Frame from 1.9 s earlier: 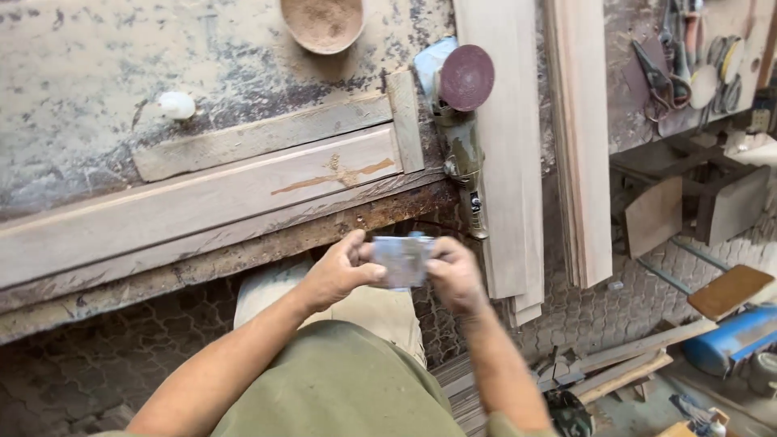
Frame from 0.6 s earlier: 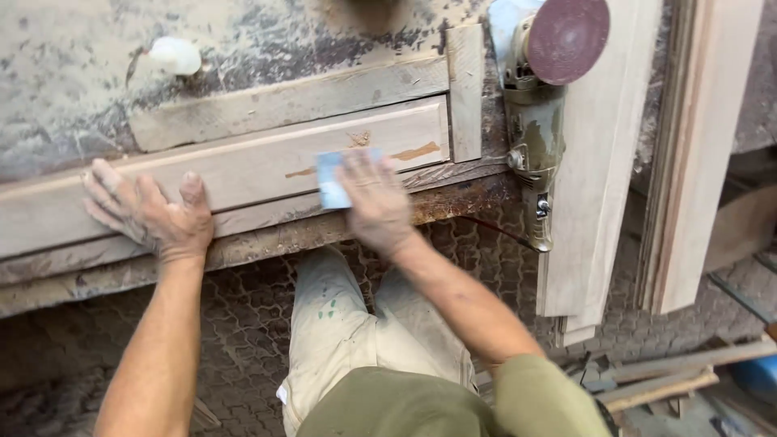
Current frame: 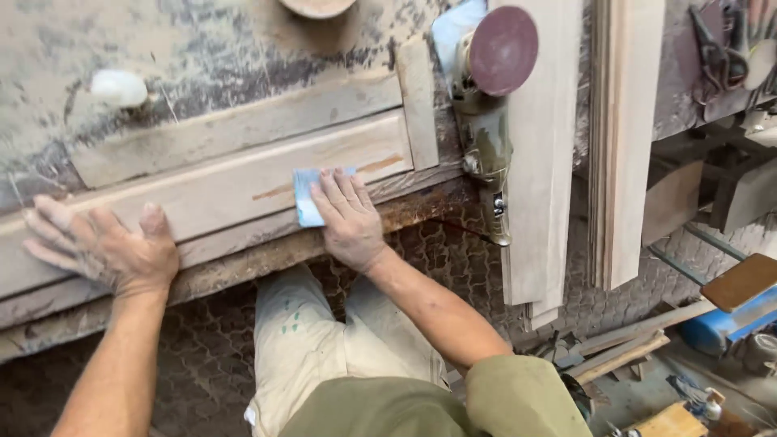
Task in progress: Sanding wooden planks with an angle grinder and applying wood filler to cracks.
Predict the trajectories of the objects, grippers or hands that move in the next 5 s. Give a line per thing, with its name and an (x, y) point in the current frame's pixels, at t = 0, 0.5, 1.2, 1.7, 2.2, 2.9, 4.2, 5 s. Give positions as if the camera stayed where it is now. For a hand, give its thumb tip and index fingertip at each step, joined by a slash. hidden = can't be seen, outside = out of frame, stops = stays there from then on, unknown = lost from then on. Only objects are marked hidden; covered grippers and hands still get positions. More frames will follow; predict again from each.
folded blue sandpaper: (316, 195) (269, 194) (374, 169) (196, 233) (301, 229) (555, 95) stops
small white glue bottle: (118, 89) (118, 89) (118, 89) (118, 89) (128, 79) (385, 207) (314, 220) (367, 189)
left hand: (146, 201)/(107, 202) (152, 199)/(104, 198) (155, 198)/(90, 182) (157, 199)/(86, 185) (150, 86)/(103, 53) (404, 210)/(387, 214) (325, 221)/(316, 239) (384, 194)/(370, 197)
right hand: (331, 198)/(323, 174) (280, 205)/(279, 174) (379, 178)/(376, 152) (232, 237)/(211, 211) (318, 232)/(309, 212) (533, 123)/(561, 87) stops

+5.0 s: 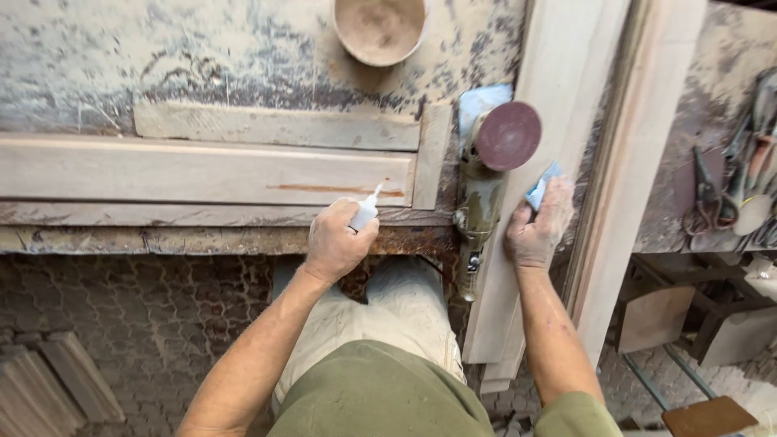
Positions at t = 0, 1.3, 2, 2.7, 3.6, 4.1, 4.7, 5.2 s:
folded blue sandpaper: (543, 187) (558, 192) stops
small white glue bottle: (363, 212) (390, 22) stops
angle grinder with sanding disc: (483, 197) (316, 283) outside outside outside (261, 253) (329, 239) (248, 257)
left hand: (374, 221)/(362, 219) (211, 361)/(222, 325) outside outside outside (283, 279)/(241, 241) (347, 266)/(315, 226) (283, 282)/(237, 252)
right hand: (524, 201)/(552, 178) (306, 300)/(312, 264) (65, 416)/(50, 377) (110, 232)/(101, 181) (114, 252)/(120, 212) (398, 235)/(448, 212) stops

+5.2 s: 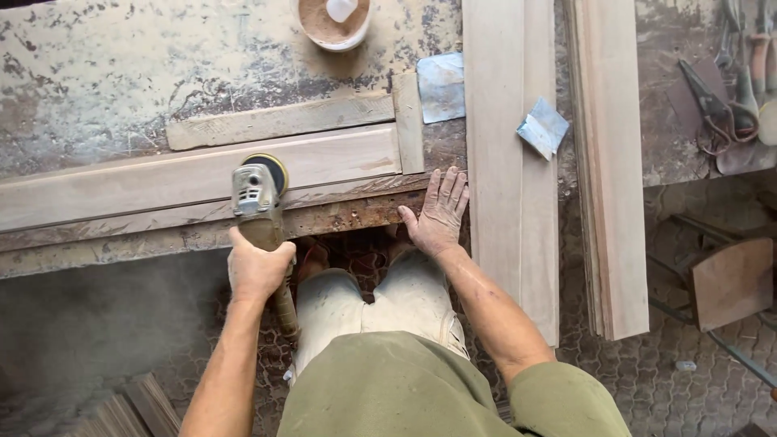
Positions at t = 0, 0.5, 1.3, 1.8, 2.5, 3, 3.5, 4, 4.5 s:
angle grinder with sanding disc: (261, 231) (334, 214) (5, 261) outside (307, 209) outside (23, 276) (329, 219) (7, 281)
left hand: (293, 249)/(252, 229) (351, 242)/(322, 216) (44, 267)/(15, 253) (1, 277)/outside (318, 235)/(302, 203) outside (66, 281)/(37, 275) (329, 243)/(318, 210) (58, 292)/(41, 276)
right hand: (399, 213)/(436, 173) (400, 213)/(437, 173) (343, 190)/(380, 166) (348, 190)/(385, 156) (406, 182)/(419, 164) (369, 181)/(400, 157) (368, 182)/(380, 159) (415, 175)/(425, 152) (371, 186)/(399, 148)

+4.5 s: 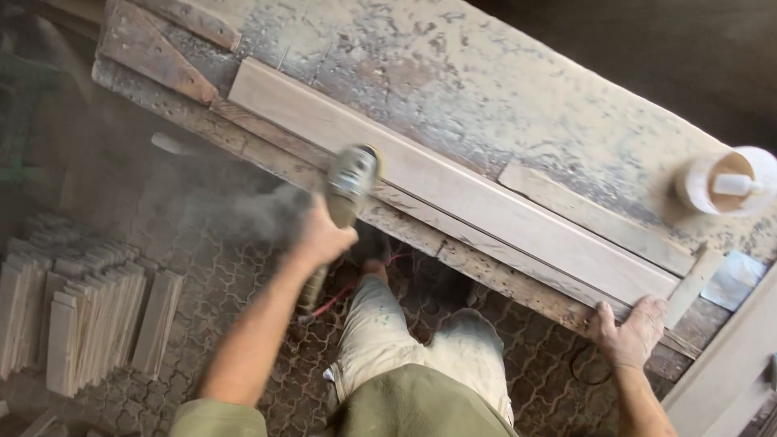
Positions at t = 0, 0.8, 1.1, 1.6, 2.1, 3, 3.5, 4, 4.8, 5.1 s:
angle grinder with sanding disc: (340, 209) (397, 247) (540, 309) (496, 398) (599, 408) (708, 329) (691, 328) stops
pale wooden plank with filled crack: (449, 194) (449, 194) (449, 194) (449, 194) (449, 194) (426, 177) (457, 200) (445, 339) (388, 373) (265, 234)
left hand: (348, 235)/(331, 208) (403, 272)/(383, 245) (526, 339)/(517, 304) outside/(507, 408) outside (455, 207)/(447, 179) (430, 202)/(459, 173) (356, 326)/(374, 309) (266, 369)/(297, 333) (175, 313)/(182, 269)
right hand: (602, 306)/(651, 294) (610, 304)/(652, 297) (575, 374)/(578, 353) outside/(466, 424) outside (633, 383)/(665, 396) (443, 379)/(453, 379) (374, 407)/(384, 379) (392, 421)/(375, 418) (221, 322)/(257, 288)

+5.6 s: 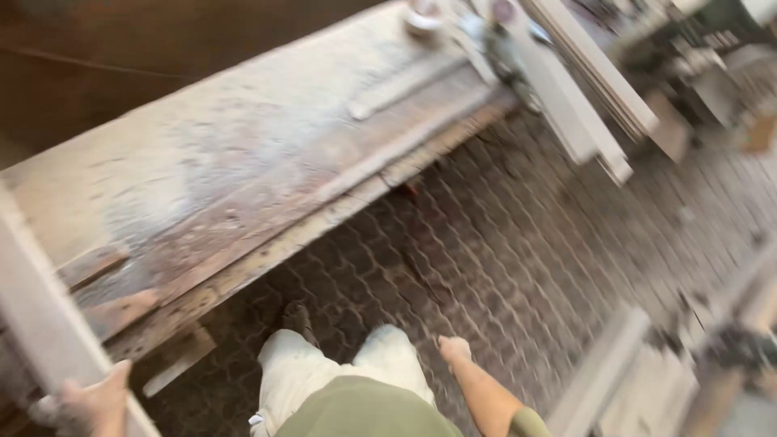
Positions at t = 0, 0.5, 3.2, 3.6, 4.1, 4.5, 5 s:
pale wooden plank: (546, 79) (546, 79) (354, 41) (340, 152) (357, 149) (379, 129) (392, 124)
left hand: (124, 362)/(86, 391) (303, 319)/(283, 311) outside/(321, 5) (363, 134)/(334, 145) (401, 134)/(375, 139) (410, 121)/(386, 134) (426, 53)/(433, 69)
right hand: (439, 339)/(442, 346) (436, 351)/(433, 354) (458, 145)/(442, 134) (502, 172)/(497, 167) (499, 133)/(496, 123) (500, 81)/(494, 72) (487, 55)/(496, 40)

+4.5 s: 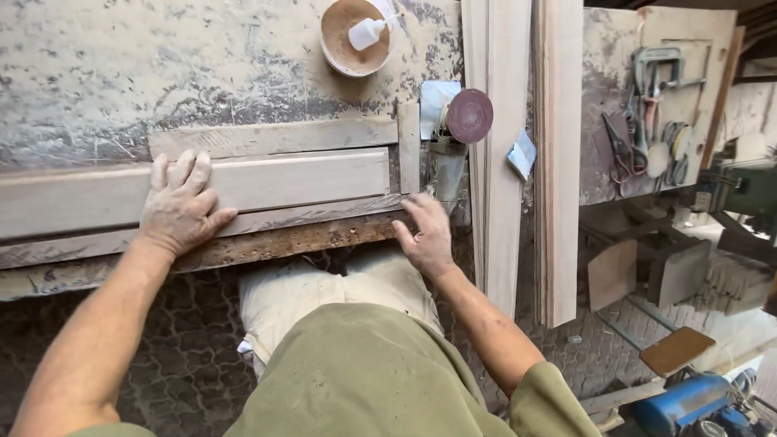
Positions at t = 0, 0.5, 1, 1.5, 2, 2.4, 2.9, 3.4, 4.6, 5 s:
small white glue bottle: (365, 34) (365, 34) (375, 25) (294, 187) (297, 228) (288, 166) (291, 174) (291, 174) (309, 172) (369, 188)
pale wooden plank: (194, 192) (226, 191) stops
left hand: (238, 210)/(204, 201) (287, 145)/(280, 180) (379, 21)/(363, 31) (304, 200)/(301, 183) (307, 240)/(298, 219) (298, 173)/(288, 162) (303, 183)/(290, 170) (302, 182)/(289, 170) (320, 180)/(313, 169) (381, 194)/(366, 197)
right hand: (398, 223)/(403, 201) (422, 162)/(454, 141) (435, 158)/(467, 132) (355, 33)/(364, 48) (365, 58)/(370, 71) (354, 192)/(365, 158) (344, 211)/(365, 162) (338, 230)/(355, 176) (336, 224)/(343, 174) (367, 238)/(378, 195)

